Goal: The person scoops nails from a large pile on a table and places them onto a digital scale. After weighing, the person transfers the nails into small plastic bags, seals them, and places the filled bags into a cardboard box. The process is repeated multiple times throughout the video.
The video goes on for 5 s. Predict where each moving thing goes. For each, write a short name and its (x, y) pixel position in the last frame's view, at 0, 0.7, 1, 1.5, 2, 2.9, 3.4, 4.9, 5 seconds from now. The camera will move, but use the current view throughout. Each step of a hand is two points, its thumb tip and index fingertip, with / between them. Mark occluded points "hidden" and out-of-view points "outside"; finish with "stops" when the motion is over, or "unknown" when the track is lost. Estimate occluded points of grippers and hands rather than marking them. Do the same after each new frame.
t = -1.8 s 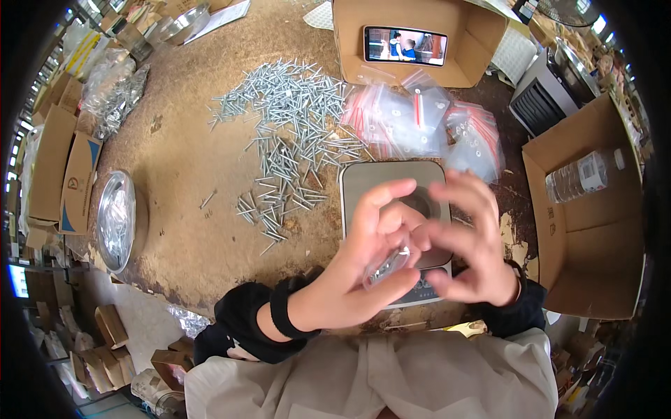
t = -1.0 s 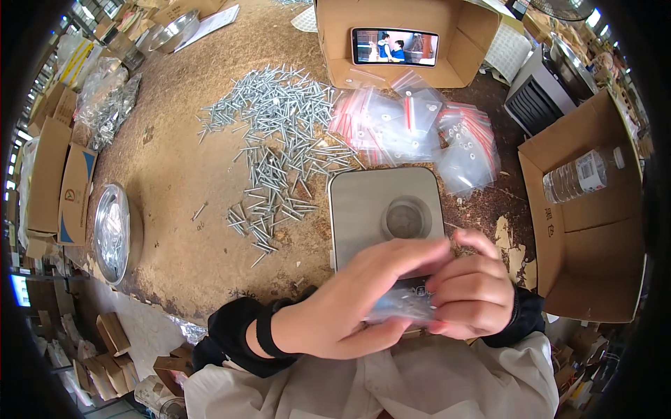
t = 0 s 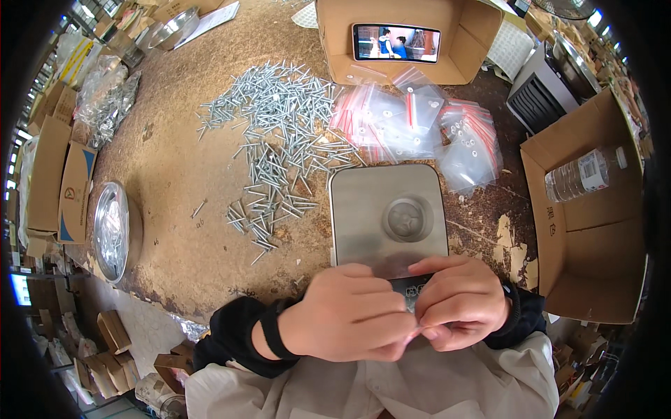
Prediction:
small clear zip bag of nails: (415, 319) (84, 213) (110, 216) hidden hidden hidden hidden hidden hidden
handful of silver nails: hidden hidden hidden (267, 200) (277, 175) (387, 196) hidden (400, 236) (400, 236)
left hand: (404, 326)/(400, 324) (77, 230)/(82, 225) (107, 215)/(103, 214) (290, 236)/(275, 154) (291, 185)/(276, 166) (411, 201)/(391, 196) (426, 237)/(412, 219) (266, 98)/(268, 101) (268, 99)/(270, 99)
right hand: (420, 323)/(424, 322) (424, 298)/(434, 294) (425, 281)/(432, 280) (426, 272)/(429, 271) (421, 280)/(424, 275) (405, 257)/(412, 199) (405, 257)/(412, 209) (464, 177)/(469, 174) (464, 177)/(468, 174)

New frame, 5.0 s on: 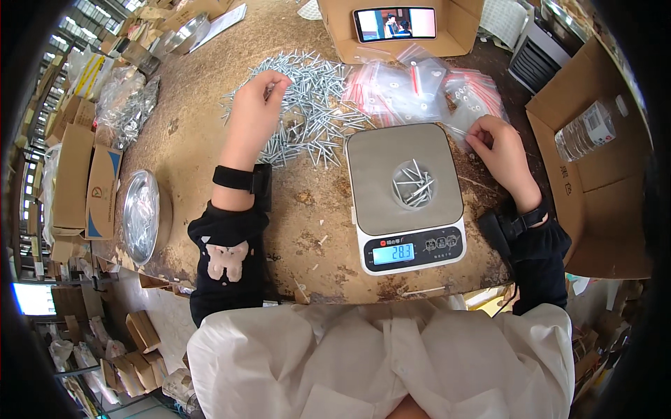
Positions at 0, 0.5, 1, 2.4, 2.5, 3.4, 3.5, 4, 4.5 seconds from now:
small clear zip bag: (462, 123) (463, 125) (464, 123) (482, 247) (482, 229) (447, 271) (440, 260) (428, 286) (365, 182)
left hand: (283, 82)/(285, 83) (403, 140)/(412, 132) (392, 123)/(403, 113) (426, 258)/(436, 248) (426, 257)/(424, 252) (427, 259)/(418, 267) (421, 250)/(408, 259) (436, 316)/(454, 255) (383, 195)/(374, 154)
right hand: (473, 140)/(477, 136) (474, 141)/(478, 139) (474, 131)/(479, 129) (495, 236)/(506, 226) (503, 235)/(521, 200) (453, 289)/(458, 297) (456, 283)/(460, 288) (439, 305)/(444, 297) (421, 225)/(416, 125)

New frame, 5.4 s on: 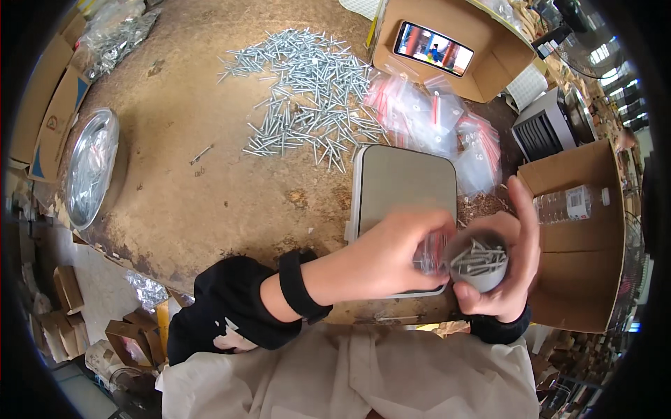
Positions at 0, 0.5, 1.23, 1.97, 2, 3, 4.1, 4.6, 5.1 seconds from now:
small clear plastic cup: (479, 261) (484, 280) (422, 216) stops
small clear zip bag: (433, 253) (441, 274) (423, 326) (449, 299) (449, 303) (72, 177) hidden hidden hidden
handful of silver nails: (479, 259) (441, 274) hidden hidden hidden hidden hidden hidden hidden
handful of silver nails: hidden hidden hidden hidden hidden (295, 128) (303, 121) (300, 119) (320, 97)
left hand: (443, 281)/(453, 242) (447, 306)/(453, 270) (434, 299)/(498, 275) (431, 303)/(433, 297) (432, 305)/(434, 300) (71, 163)/(71, 162) (307, 145)/(289, 94) (291, 126)/(294, 109) (323, 106)/(319, 91)
right hand: (448, 288)/(511, 176) (498, 330)/(481, 203) (428, 285)/(435, 261) (453, 298)/(454, 286) (449, 300)/(451, 289) (439, 292)/(453, 287) (421, 281)/(436, 277) (422, 270)/(436, 267) (424, 236)/(448, 181)

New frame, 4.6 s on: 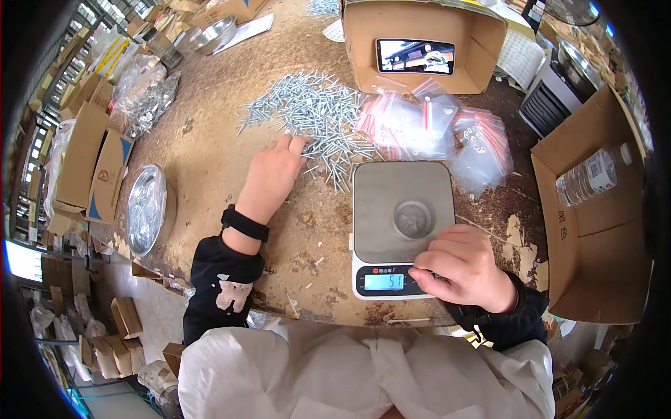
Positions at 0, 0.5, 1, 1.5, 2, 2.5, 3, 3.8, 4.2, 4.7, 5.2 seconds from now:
small clear zip bag: hidden hidden hidden hidden (476, 167) (473, 167) (472, 165) (470, 168) (471, 168) (470, 167) (495, 185)
handful of silver nails: (301, 155) (300, 137) (432, 225) (407, 222) stops
left hand: (301, 160)/(300, 146) (308, 142)/(304, 130) (422, 236)/(427, 215) (403, 223)/(397, 199) (298, 184)/(282, 175) (299, 187)/(292, 179) (299, 177)/(293, 175) (385, 219)/(382, 207) (268, 193)/(261, 177) (291, 173)/(286, 169) (393, 230)/(380, 157)
right hand: (413, 270)/(426, 266) (419, 239)/(426, 182) (411, 245)/(421, 172) (445, 223)/(461, 150) (484, 178)/(490, 176) (491, 160)/(495, 164) (486, 163)/(491, 167) (486, 166)/(492, 170) (484, 167)/(490, 170) (478, 172)/(484, 173) (499, 220)/(501, 218)

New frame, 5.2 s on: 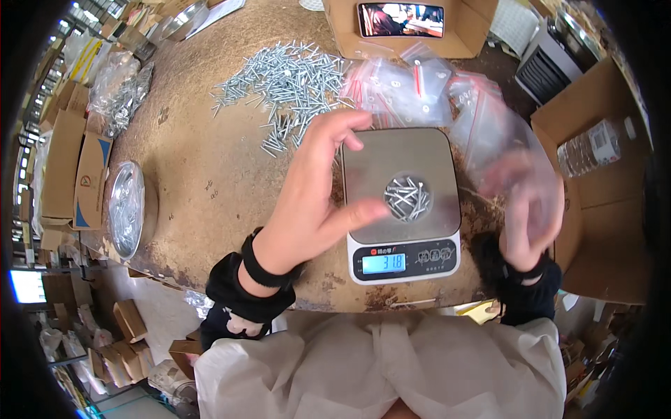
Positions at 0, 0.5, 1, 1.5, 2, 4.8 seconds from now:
small clear zip bag: (505, 152) (454, 222) (447, 256) (436, 264) (411, 288) hidden
left hand: (392, 208)/(372, 122) (403, 252)/(401, 236) (432, 317)/(408, 300) (424, 266)/(400, 288) (426, 304)/(429, 252) unknown
right hand: (511, 192)/(514, 189) (463, 242)/(472, 236) (446, 317)/(440, 303) (442, 285)/(438, 286) (430, 291)/(436, 290) unknown

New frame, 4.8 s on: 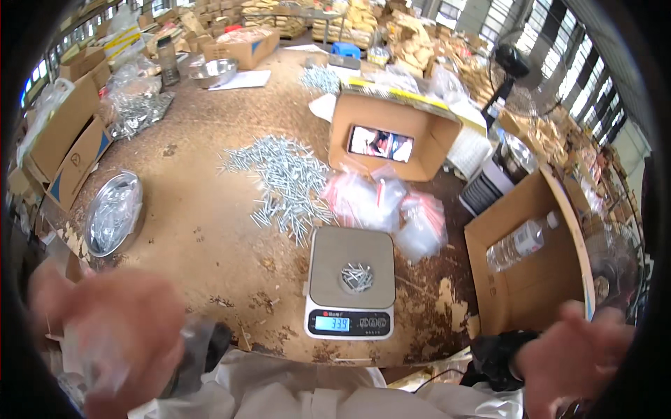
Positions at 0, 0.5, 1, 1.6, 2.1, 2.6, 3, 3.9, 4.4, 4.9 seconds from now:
small clear plastic cup: (356, 277) (356, 277) (368, 287) (366, 315) (356, 328) (372, 307) (388, 301) (392, 275) (375, 274) (359, 273)
small clear zip bag: (96, 356) (321, 266) (337, 281) (341, 284) (344, 287) (357, 315) (361, 312) (344, 291) (365, 324) (377, 319)
handful of silver nails: (356, 277) (356, 277) (368, 287) (366, 315) (356, 327) (360, 310) (361, 313) (343, 294) hidden hidden
left hand: (97, 394)/(92, 286) (337, 272)/(351, 223) (345, 300)/(352, 227) (352, 301)/(360, 227) (351, 299)/(362, 259) (373, 332)/(378, 296) (374, 335)/(380, 304) (358, 313)/(370, 275) (363, 336)/(402, 309) (359, 322)/(355, 313)

